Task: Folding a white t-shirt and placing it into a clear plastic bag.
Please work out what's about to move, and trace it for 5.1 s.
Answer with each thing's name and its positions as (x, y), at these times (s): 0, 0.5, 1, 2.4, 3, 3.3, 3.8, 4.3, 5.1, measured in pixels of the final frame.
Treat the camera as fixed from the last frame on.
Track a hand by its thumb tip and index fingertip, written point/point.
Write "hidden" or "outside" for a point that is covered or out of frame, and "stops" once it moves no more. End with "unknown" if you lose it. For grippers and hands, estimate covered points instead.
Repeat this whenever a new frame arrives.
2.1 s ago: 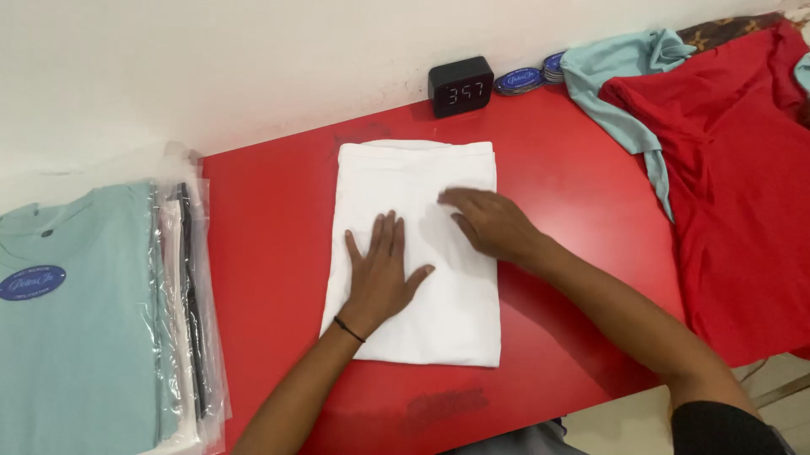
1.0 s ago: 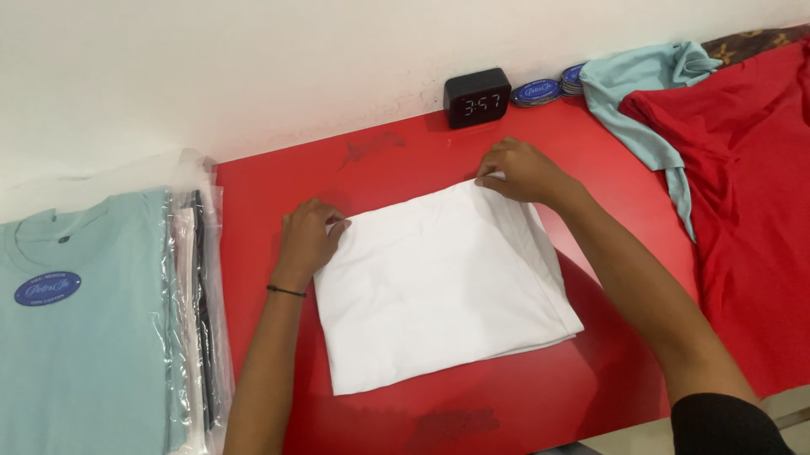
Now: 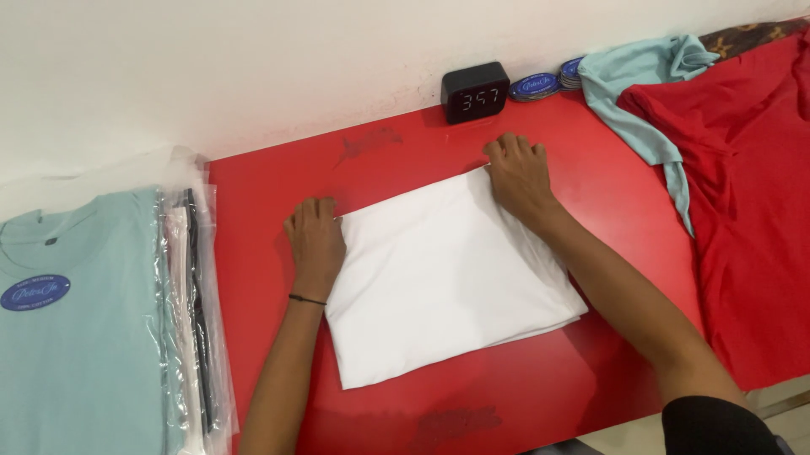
white t-shirt: (445, 276) (438, 270) (438, 268) (450, 279) (451, 274) (453, 271) (456, 266) (456, 262) (452, 259)
left hand: (337, 219)/(332, 209) (407, 256)/(399, 219) (400, 264)/(386, 226) (371, 185)/(354, 170) (381, 156)/(375, 155) (385, 153)/(378, 154) (393, 153)/(383, 135) (453, 194)/(438, 163) (384, 169)/(360, 161)
right hand: (493, 165)/(491, 153) (458, 257)/(463, 209) (491, 228)/(481, 193) (526, 176)/(532, 166) (537, 169)/(539, 161) (538, 167)/(539, 158) (510, 179)/(515, 157) (483, 201)/(502, 162) (519, 160)/(527, 150)

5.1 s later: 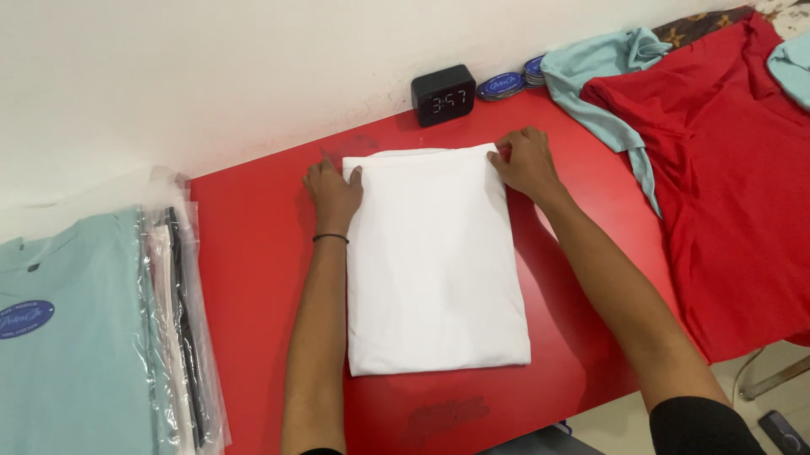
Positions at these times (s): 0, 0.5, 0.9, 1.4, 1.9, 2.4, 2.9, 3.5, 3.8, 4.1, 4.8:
white t-shirt: (432, 257) (433, 256) (432, 248) (439, 247) (434, 245) (423, 250) (433, 253) (432, 251) (431, 249) (426, 240) (405, 233)
left hand: (359, 174)/(335, 167) (358, 159)/(348, 155) (349, 153)/(342, 155) (351, 154)/(347, 142) (456, 173)/(456, 148) (388, 193)/(368, 171) (379, 206)/(368, 182) (379, 207)/(364, 182) (380, 206)/(362, 182) (373, 201)/(355, 178) (350, 201)/(336, 181)
right hand: (488, 156)/(495, 145) (494, 147)/(498, 140) (496, 144)/(500, 137) (489, 145)/(491, 134) (475, 162)/(486, 143) (460, 237)/(461, 195) (429, 209)/(429, 178) (467, 210)/(482, 175) (497, 193)/(513, 156) (456, 199)/(463, 157) (492, 246)/(491, 206)

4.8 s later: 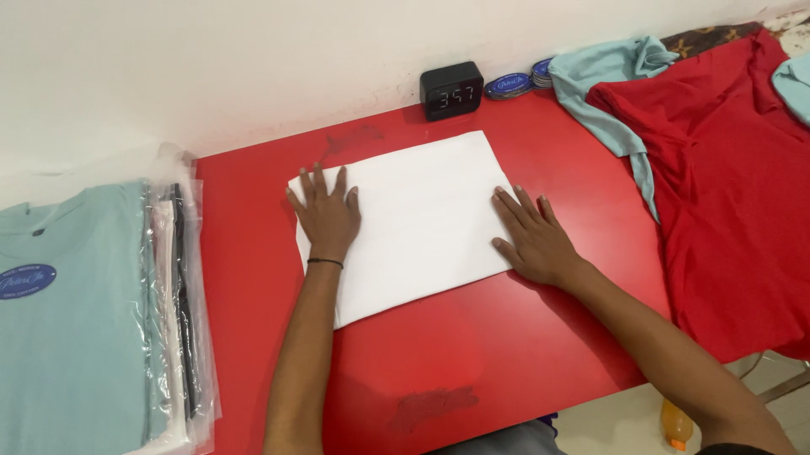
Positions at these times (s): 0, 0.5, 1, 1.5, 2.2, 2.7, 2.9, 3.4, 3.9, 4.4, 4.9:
white t-shirt: (408, 224) (407, 223) (405, 225) (417, 227) (413, 229) (410, 253) (419, 263) (417, 264) (415, 262) (413, 228) (413, 216)
left hand: (355, 189)/(342, 169) (451, 252)/(441, 213) (371, 272)/(341, 234) (321, 234)/(281, 208) (388, 256)/(371, 216) (328, 238)/(292, 205) (342, 234)/(318, 203) (399, 272)/(387, 229) (349, 259)/(334, 221) (346, 283)/(324, 249) (322, 278)/(324, 249)
right hand: (493, 241)/(494, 202) (492, 240)/(495, 202) (494, 243)/(497, 205) (515, 256)/(519, 249) (459, 228)/(459, 188) (480, 256)/(503, 242) (472, 252)/(487, 248) (451, 259)/(447, 217) (461, 277)/(457, 249) (479, 220)/(483, 189) (493, 267)/(491, 239)

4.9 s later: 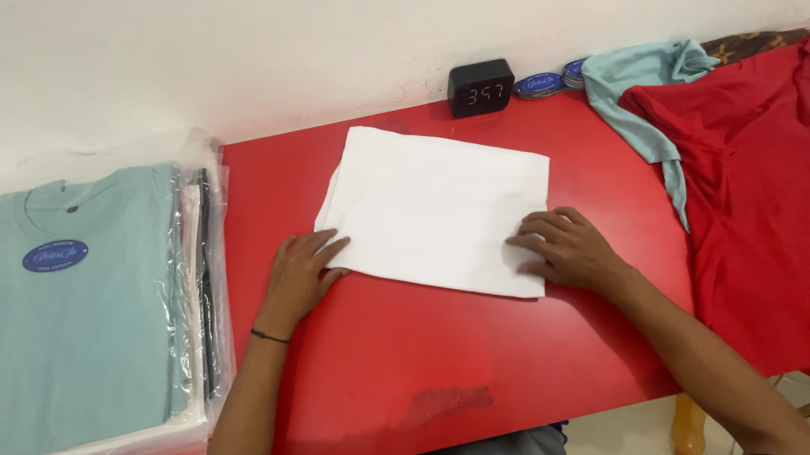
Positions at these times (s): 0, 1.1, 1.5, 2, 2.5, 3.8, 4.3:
white t-shirt: (437, 212) (438, 192) (451, 214) (448, 256) (439, 247) stops
left hand: (343, 270)/(346, 241) (327, 251)/(336, 237) (290, 178)/(272, 171) (354, 168)/(336, 154) (447, 293)/(445, 231) (356, 208)/(333, 216) (343, 204)/(332, 216)
right hand: (515, 269)/(515, 241) (546, 214)/(543, 199) (630, 164)/(634, 161) (530, 188)/(543, 164) (500, 216)/(499, 193) (481, 138)/(490, 139) (486, 172)/(491, 175)

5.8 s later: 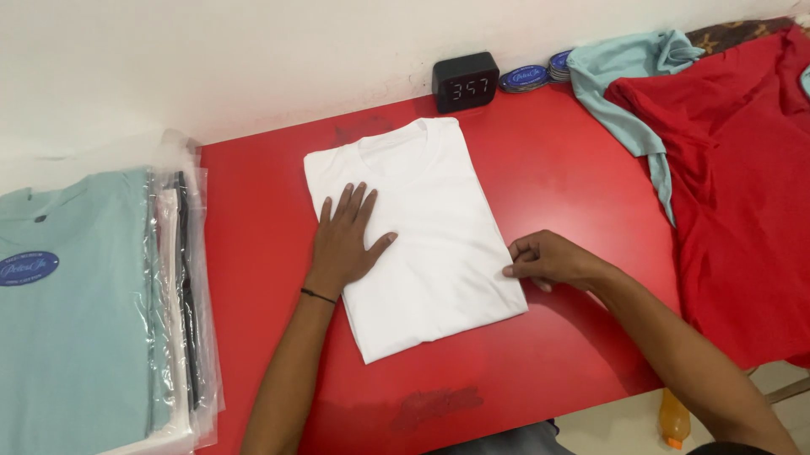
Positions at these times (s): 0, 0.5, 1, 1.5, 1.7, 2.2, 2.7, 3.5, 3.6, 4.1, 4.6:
white t-shirt: (413, 235) (416, 235) (418, 244) (418, 242) (419, 240) (415, 240) (419, 243) (427, 247) (427, 247) (428, 239) (436, 240)
left hand: (395, 233)/(375, 192) (421, 259)/(406, 219) (438, 325)/(423, 249) (436, 325)/(424, 249) (436, 324)/(425, 248) (437, 314)/(417, 242) (429, 299)/(395, 237) (358, 291)/(372, 255) (380, 271)/(378, 232) (398, 294)/(372, 225) (387, 247)/(361, 209)
right hand: (508, 273)/(509, 273) (518, 299)/(525, 295) (522, 298)/(523, 296) (471, 149)/(471, 155) (461, 135)/(464, 137) (437, 200)/(444, 156) (476, 252)/(488, 207) (484, 253)/(486, 249) (480, 237)/(471, 214) (488, 254)/(494, 206) (508, 154)/(498, 150)

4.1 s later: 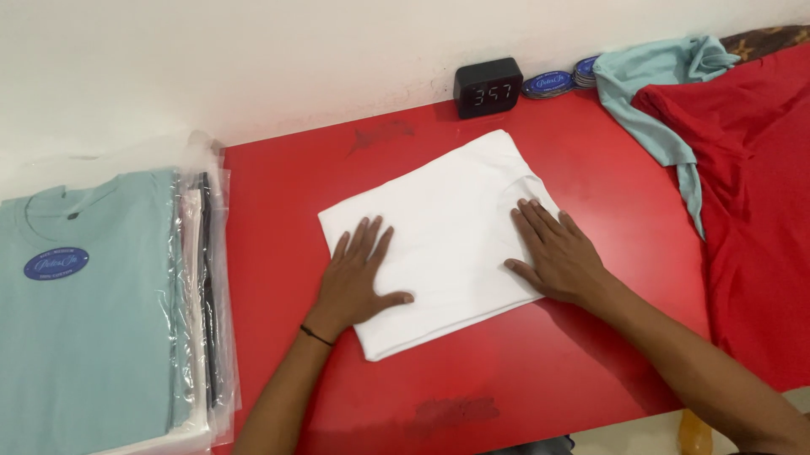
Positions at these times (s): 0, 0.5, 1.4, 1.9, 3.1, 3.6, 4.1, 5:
white t-shirt: (445, 245) (453, 247) (451, 247) (457, 249) (455, 255) (456, 260) (449, 264) (461, 262)
left hand: (414, 300)/(390, 230) (404, 252)/(380, 213) (403, 252)/(369, 212) (358, 214)/(351, 183) (350, 289)/(353, 278) (354, 312)/(356, 301) (384, 329)/(368, 320) (430, 290)/(406, 244)
right hand: (507, 263)/(514, 213) (529, 161)/(520, 157) (461, 197)/(463, 161) (502, 174)/(495, 146) (564, 264)/(559, 249) (573, 264)/(572, 254) (525, 243)/(526, 218) (494, 272)/(496, 223)

